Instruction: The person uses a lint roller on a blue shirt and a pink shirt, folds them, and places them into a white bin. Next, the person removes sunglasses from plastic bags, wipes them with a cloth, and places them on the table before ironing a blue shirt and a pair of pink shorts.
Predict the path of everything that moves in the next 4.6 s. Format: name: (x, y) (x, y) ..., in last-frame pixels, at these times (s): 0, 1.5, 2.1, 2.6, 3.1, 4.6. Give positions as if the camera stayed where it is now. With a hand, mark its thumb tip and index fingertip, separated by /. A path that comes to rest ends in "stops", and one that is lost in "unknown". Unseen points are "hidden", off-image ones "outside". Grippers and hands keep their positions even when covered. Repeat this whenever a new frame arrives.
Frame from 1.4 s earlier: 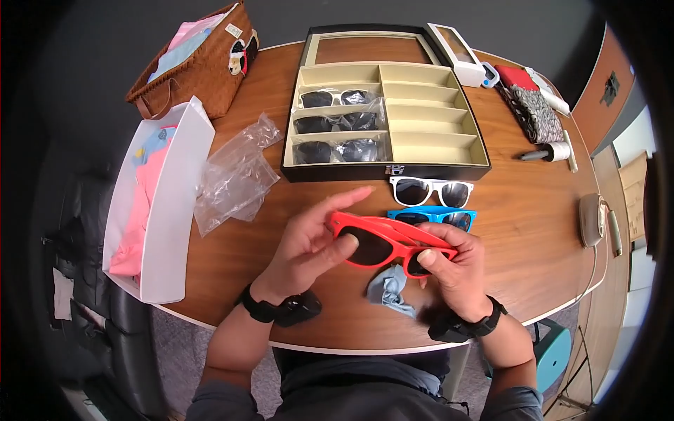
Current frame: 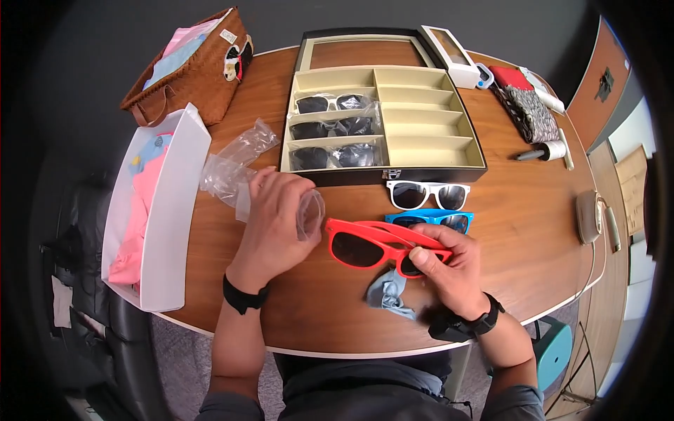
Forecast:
red sunglasses: (388, 248) (352, 250) (360, 267) (378, 164) (429, 100) (414, 103)
clear plastic sleeve: (290, 210) (324, 239) (375, 265) (396, 156) (439, 99) (418, 102)
left hand: (315, 218)/(313, 187) (380, 270)/(385, 245) (389, 296)/(384, 220) (375, 170)/(368, 153) (418, 98)/(421, 100) (397, 255)/(406, 216)
right hand: (409, 252)/(405, 236) (387, 270)/(388, 256) (410, 250)/(407, 247) (474, 217)/(454, 224) (462, 217)/(446, 243) (437, 220)/(439, 218)

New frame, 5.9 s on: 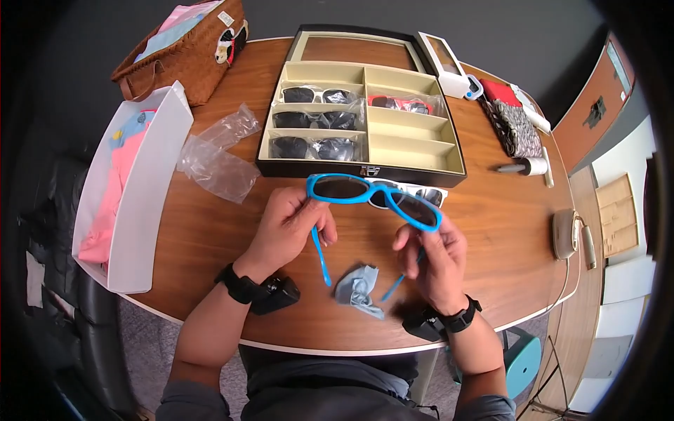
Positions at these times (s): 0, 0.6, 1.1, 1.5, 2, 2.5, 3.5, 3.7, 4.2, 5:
blue sunglasses: (376, 196) (367, 169) (376, 182) (358, 197) (371, 224) (371, 240) (383, 234) (388, 238) (392, 232) (388, 225)
light blue cleaning cloth: (359, 288) (359, 288) (359, 288) (359, 288) (350, 312) (390, 234) (363, 239) (372, 226) (386, 222) (396, 240)
left hand: (328, 197)/(324, 223) (306, 174)/(312, 179) (315, 190)/(330, 183) (317, 190)/(303, 201) (341, 230)/(326, 229) (340, 256)/(329, 252) (354, 271)/(350, 265) (360, 274)/(353, 269) (364, 272)/(355, 265) (361, 237)/(350, 272)
right hand: (426, 224)/(406, 203) (435, 210)/(427, 200) (444, 211)/(428, 203) (370, 277)/(379, 271) (371, 325)/(354, 322) (397, 264)/(393, 250) (367, 270)/(350, 256) (368, 256)/(359, 243) (383, 248)/(374, 233) (395, 246)/(398, 233)

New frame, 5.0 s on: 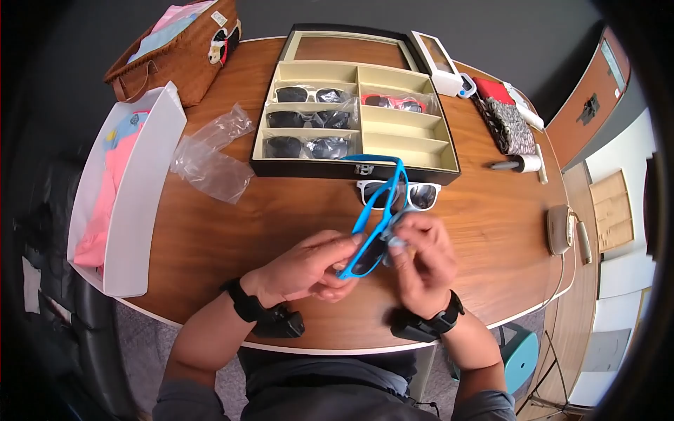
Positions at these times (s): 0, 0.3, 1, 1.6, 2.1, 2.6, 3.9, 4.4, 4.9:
blue sunglasses: (383, 223) (387, 221) (400, 266) (400, 249) (387, 232) (374, 219) (379, 241) stops
light blue cleaning cloth: (392, 238) (378, 260) (443, 228) (389, 266) (361, 268) (390, 268) stops
clear plastic sleeve: (213, 172) (213, 172) (213, 172) (213, 172) (213, 172) (213, 172) (219, 174) (206, 191) (197, 168)
left hand: (357, 236)/(347, 271) (361, 230)/(361, 271) (372, 263)/(337, 298) (370, 262)/(331, 294) (359, 242)/(334, 281) (340, 213)/(322, 258) (217, 175)/(221, 152) (233, 174)/(211, 178) (197, 181)/(175, 163)
right hand: (391, 244)/(394, 231) (365, 295)/(359, 289) (428, 249)/(431, 243) (391, 289)/(375, 296) (370, 301)/(355, 299) (394, 248)/(395, 246) (386, 255)/(409, 231) stops

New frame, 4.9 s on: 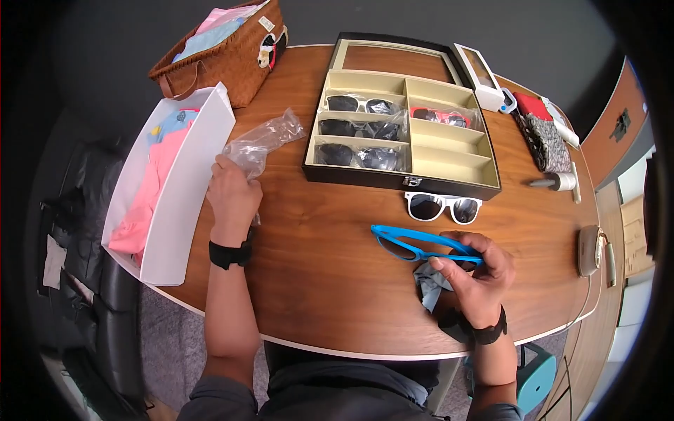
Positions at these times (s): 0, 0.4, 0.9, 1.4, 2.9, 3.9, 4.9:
blue sunglasses: (427, 247) (439, 243) (428, 243) (395, 254) (372, 247) (400, 235) (463, 145)
clear plastic sleeve: (246, 168) (336, 190) (381, 230) (342, 245) (357, 245) (410, 234) (469, 145)
left hand: (246, 180)/(224, 161) (312, 187)/(323, 154) (374, 237)/(387, 199) (386, 261)/(396, 232) (401, 274)/(404, 247) (400, 251)/(397, 230) (476, 145)/(477, 138)
right hand: (431, 261)/(455, 243) (452, 252)/(476, 234) (436, 252)/(457, 236) (419, 259)/(414, 241) (403, 269)/(413, 258) (440, 239)/(438, 233) (459, 231)/(453, 241)

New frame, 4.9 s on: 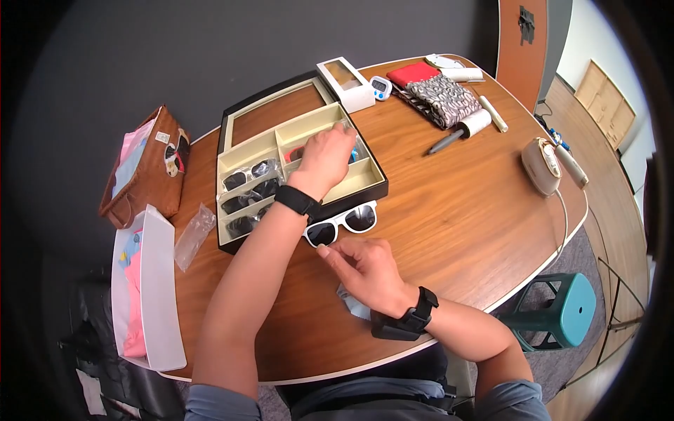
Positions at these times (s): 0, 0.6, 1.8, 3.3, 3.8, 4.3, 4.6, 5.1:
blue sunglasses: (339, 160) (325, 166) stops
white sunglasses: (340, 223) (339, 223) (323, 242) (265, 233) (302, 240) (332, 260) (325, 256) (325, 249)
light blue cleaning cloth: (354, 302) (354, 302) (354, 302) (354, 302) (327, 306) (331, 245) (306, 285) (302, 289)
clear plastic sleeve: (343, 158) (329, 164) stops
left hand: (344, 155)/(346, 148) (323, 237)/(326, 222) (275, 262)/(285, 257) (210, 268)/(234, 272) (248, 275)/(258, 289) (290, 300)/(279, 306) (290, 297)/(280, 303) (288, 292)/(281, 299)
right hand: (324, 251)/(332, 258) (349, 230)/(352, 233) (340, 238)/(346, 206) (332, 276)/(339, 257) (334, 302)/(316, 296) (337, 248)/(325, 234) (320, 293)/(297, 284) (319, 301)/(290, 294)

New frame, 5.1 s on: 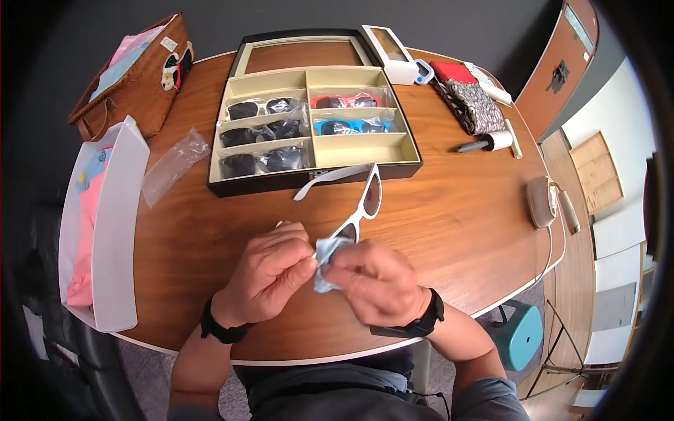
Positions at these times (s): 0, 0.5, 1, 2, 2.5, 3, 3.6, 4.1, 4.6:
white sunglasses: (356, 218) (361, 210) (405, 259) (366, 211) (372, 266) (379, 264) (374, 252) (385, 272) (358, 220)
light blue cleaning cloth: (331, 262) (382, 232) (351, 260) (430, 205) (396, 249) (406, 244) (402, 231) (376, 250) (319, 283)
left hand: (320, 263)/(304, 271) (300, 254)/(301, 266) (338, 283)/(325, 274) (311, 264)/(301, 264) (305, 259)/(300, 260) (309, 265)/(303, 263) (304, 257)/(298, 261) (314, 273)/(310, 270) (305, 266)/(294, 256)
right hand: (347, 280)/(324, 267) (397, 217)/(385, 192) (365, 271)/(348, 245) (431, 222)/(425, 183) (431, 253)/(385, 252) (430, 254)/(420, 253) (426, 242)/(397, 217) (381, 287)/(361, 262) (336, 276)/(322, 263)

